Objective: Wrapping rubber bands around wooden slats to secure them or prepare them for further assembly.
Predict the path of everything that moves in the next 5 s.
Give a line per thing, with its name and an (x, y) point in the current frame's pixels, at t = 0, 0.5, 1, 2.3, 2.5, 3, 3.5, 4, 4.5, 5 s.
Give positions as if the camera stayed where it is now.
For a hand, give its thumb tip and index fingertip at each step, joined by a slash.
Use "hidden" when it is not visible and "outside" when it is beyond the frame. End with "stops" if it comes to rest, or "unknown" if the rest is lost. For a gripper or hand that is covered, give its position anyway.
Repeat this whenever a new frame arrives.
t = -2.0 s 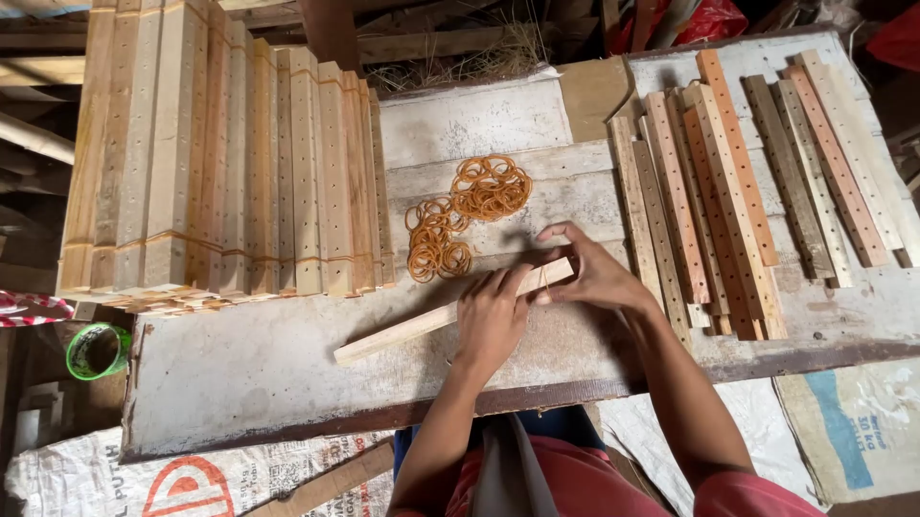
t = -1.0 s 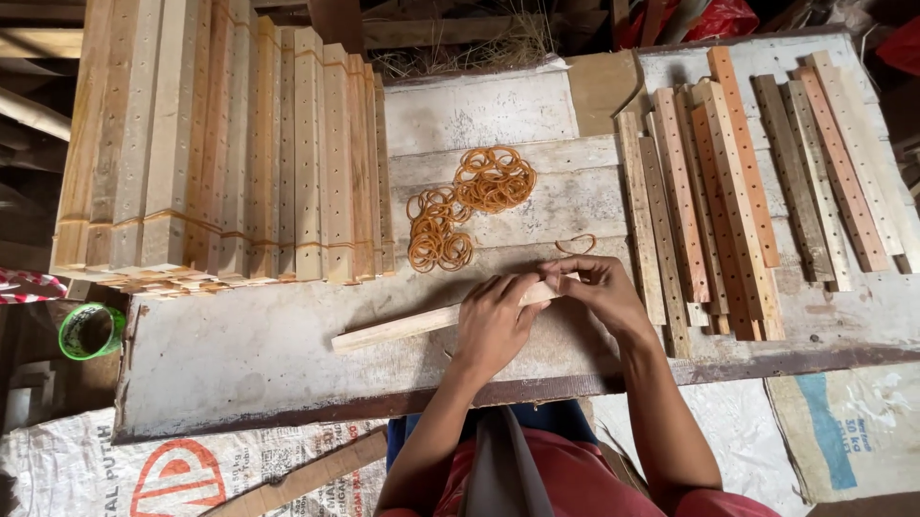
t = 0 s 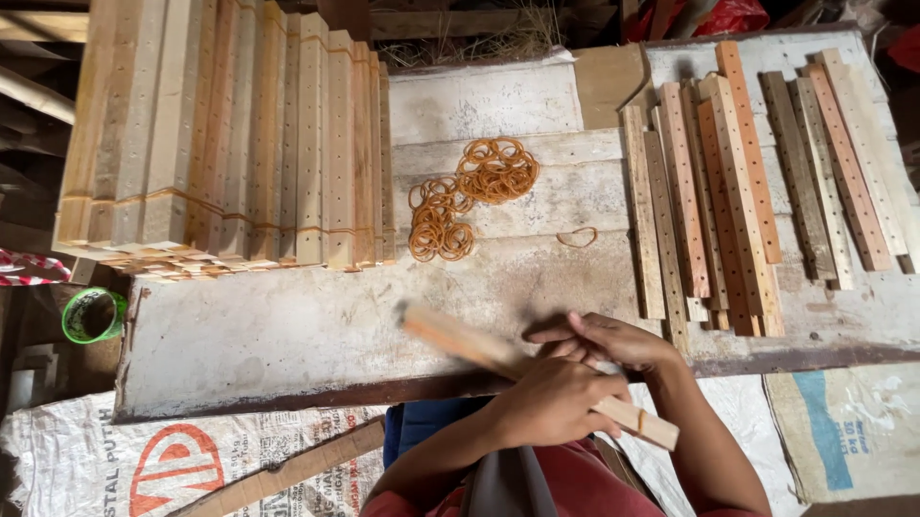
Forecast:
pale wooden slat bundle: (539, 376) (576, 243) (510, 252) (447, 277) (446, 274) (445, 274) (455, 271) (441, 262) (449, 274) (452, 280)
orange rubber band: (638, 421) (513, 347) (411, 288) (354, 309) (354, 309) (352, 309) (359, 302) (345, 305) stops
orange rubber band: hidden hidden hidden hidden (516, 188) (564, 209) (541, 238) (528, 230) (551, 241) (543, 256)
left hand: (617, 429)/(622, 406) (585, 358)/(578, 330) (475, 278)/(483, 247) (526, 267)/(521, 245) (527, 265)/(521, 243) (525, 262)/(517, 237) (538, 260)/(531, 231) (525, 235)/(508, 213) (535, 262)/(528, 238) (537, 282)/(524, 251)
right hand: (570, 319)/(532, 340) (561, 265)/(573, 237) (620, 215)/(625, 202) (514, 198)/(511, 188) (516, 198)/(517, 189) (567, 197)/(572, 193) (539, 249)/(551, 199) (603, 293)/(580, 323) (558, 236)/(547, 233) (542, 271)/(529, 240)

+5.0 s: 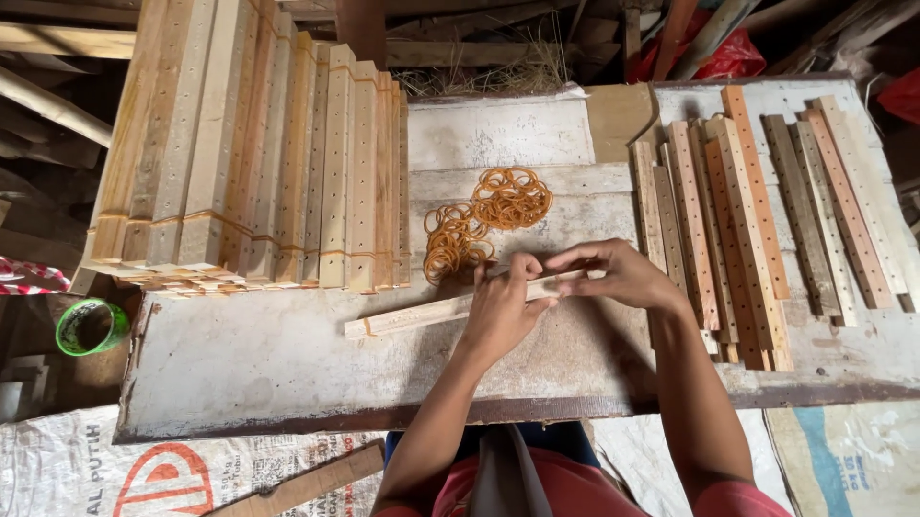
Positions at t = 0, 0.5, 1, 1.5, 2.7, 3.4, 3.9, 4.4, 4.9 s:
pale wooden slat bundle: (467, 304) (471, 308) (547, 369) (479, 195) (312, 153) stops
light tan wooden slat: (653, 234) (653, 234) (653, 234) (653, 234) (653, 234) (647, 239) (639, 251) (573, 260) (566, 259)
orange rubber band: (367, 326) (370, 326) (434, 327) hidden hidden hidden hidden hidden hidden
orange rubber band: (558, 284) (561, 293) (648, 414) hidden hidden hidden hidden hidden hidden
left hand: (550, 309)/(538, 278) (556, 317)/(542, 287) (634, 406)/(679, 362) (515, 265)/(498, 250) (436, 215)/(427, 202) (648, 299)/(640, 269) (633, 292)/(616, 265) (560, 310)/(558, 289) (670, 331)/(673, 295)
right hand: (558, 299)/(545, 268) (561, 311)/(552, 289) (647, 405)/(616, 392) (491, 294)/(491, 239) (427, 272)/(428, 249) (648, 315)/(654, 290) (651, 300)/(655, 276) (569, 315)/(573, 289) (682, 328)/(684, 312)

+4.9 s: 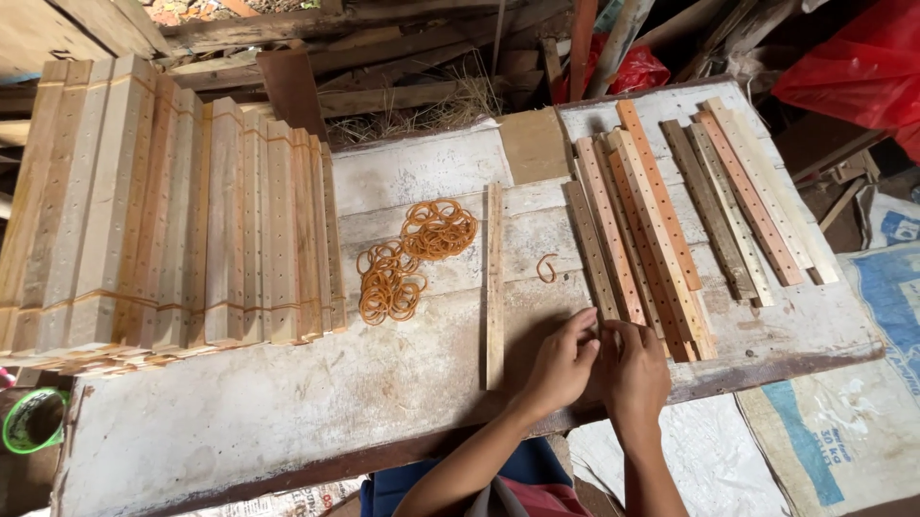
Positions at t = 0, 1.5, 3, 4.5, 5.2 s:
light tan wooden slat: (494, 286) (494, 286) (454, 317) (422, 377) (401, 376)
brown drilled wooden slat: (599, 276) (538, 285) (455, 312) (421, 372) (400, 371)
left hand: (596, 343)/(595, 308) (534, 341)/(522, 297) (429, 364)/(427, 322) (478, 367)/(472, 345) (474, 361)/(466, 337)
right hand: (612, 337)/(613, 321) (535, 332)/(546, 298) (533, 299)/(528, 284) (536, 351)/(530, 328) (502, 338)/(500, 321)

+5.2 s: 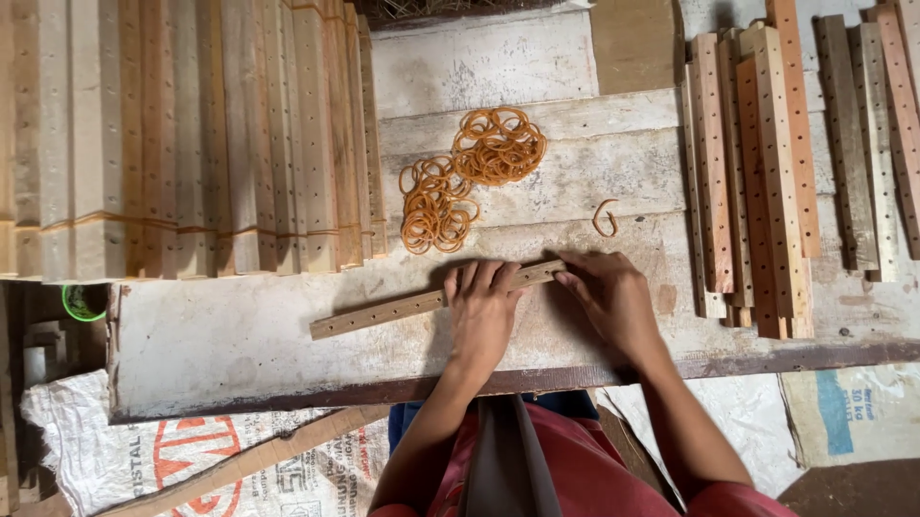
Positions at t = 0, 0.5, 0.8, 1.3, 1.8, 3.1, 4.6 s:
light tan wooden slat: (438, 303) (440, 299) (438, 300) (442, 303) (444, 303) (444, 312) (566, 245)
brown drilled wooden slat: (438, 299) (440, 296) (438, 297) (441, 300) (444, 310) (444, 319) (558, 243)
orange rubber band: hidden (507, 155) (547, 153) (584, 246) (554, 297) (555, 303) hidden
left hand: (519, 296)/(514, 269) (518, 287)/(511, 262) (518, 290)/(511, 264) (523, 292)/(515, 268) (525, 304)/(518, 278) (534, 317)/(526, 294) (556, 301)/(537, 249)
right hand: (557, 276)/(557, 257) (521, 166)/(513, 156) (553, 154)/(544, 138) (566, 277)/(575, 212) (541, 330)/(547, 247) (560, 329)/(541, 281) (555, 267)/(562, 248)

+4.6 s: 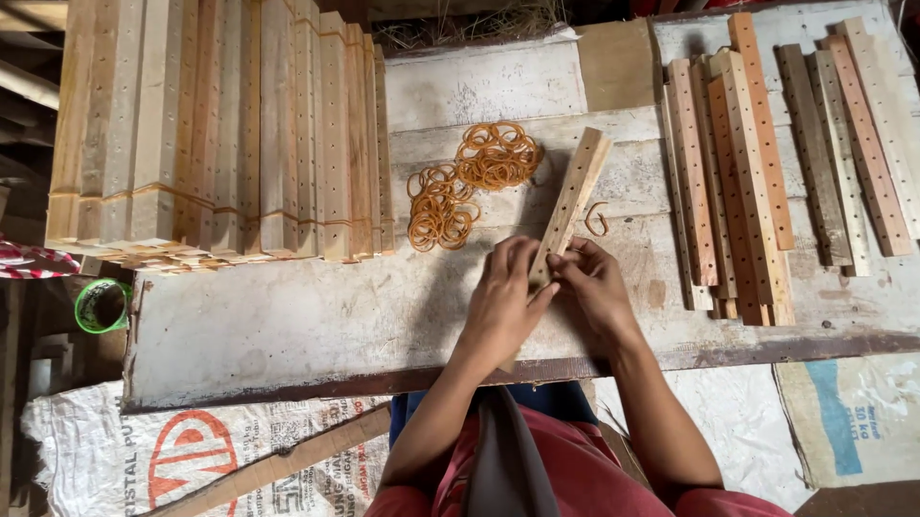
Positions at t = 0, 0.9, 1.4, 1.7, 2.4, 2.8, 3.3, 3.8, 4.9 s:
light tan wooden slat: (561, 241) (491, 269) (476, 281) (475, 284) (475, 283) (478, 285) (474, 275) (474, 285) (479, 284)
brown drilled wooden slat: (553, 238) (491, 266) (476, 278) (474, 281) (475, 281) (478, 282) (474, 272) (474, 282) (478, 281)
orange rubber band: hidden (392, 309) (376, 317) (377, 318) (376, 317) stops
orange rubber band: hidden hidden hidden (531, 178) (612, 226) (571, 242) (567, 242) (571, 247) (572, 252)
left hand: (552, 289)/(534, 243) (536, 271)/(528, 238) (537, 272)/(533, 248) (539, 270)/(533, 249) (537, 271)/(530, 249) (551, 272)/(542, 248) (534, 254)/(526, 225) (547, 267)/(535, 244) (546, 274)/(540, 253)
right hand: (551, 261)/(557, 246) (606, 219)/(602, 211) (571, 213)/(570, 202) (527, 185)/(531, 177) (621, 223)/(614, 201) (567, 270)/(567, 197) (622, 310)/(593, 347) (601, 243)/(580, 235) (567, 263)/(575, 224)

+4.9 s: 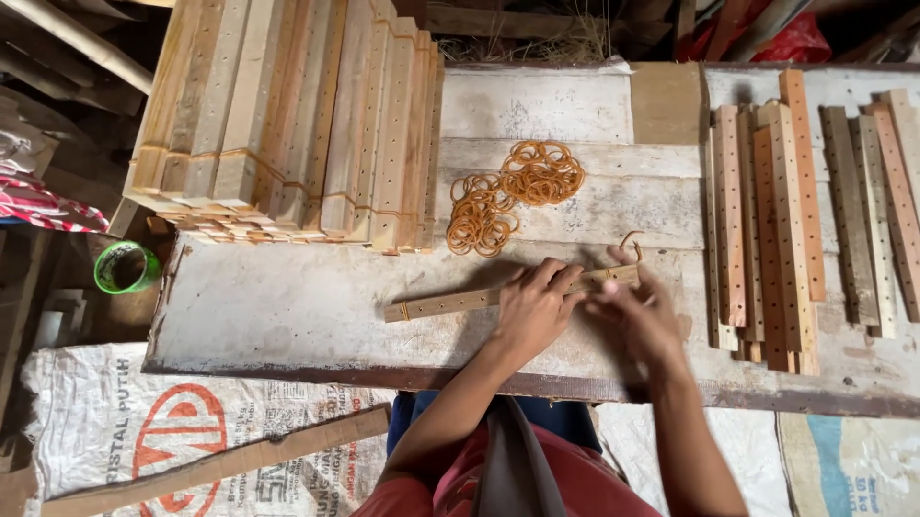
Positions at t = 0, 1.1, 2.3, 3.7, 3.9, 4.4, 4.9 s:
light tan wooden slat: (510, 296) (520, 185) (327, 94) (316, 108) stops
brown drilled wooden slat: (510, 293) (521, 182) (326, 90) (314, 104) stops
cream drilled wooden slat: (795, 233) (795, 233) (795, 233) (656, 229) (616, 232) stops
orange wooden slat: (770, 247) (770, 247) (770, 247) (770, 247) (770, 247) (731, 245) (718, 228)
orange rubber band: (404, 310) (560, 64) hidden hidden hidden hidden hidden
left hand: (581, 295)/(577, 273) (525, 274)/(496, 220) (367, 173)/(363, 149) (665, 294)/(655, 271) (612, 295)/(602, 275) (600, 301)/(590, 271) (618, 273)/(612, 252)
right hand: (604, 287)/(614, 251) (507, 233)/(508, 202) (366, 135)/(362, 103) (630, 311)/(662, 278) (597, 313)/(623, 279) (666, 288)/(680, 273) (638, 279)/(660, 254)

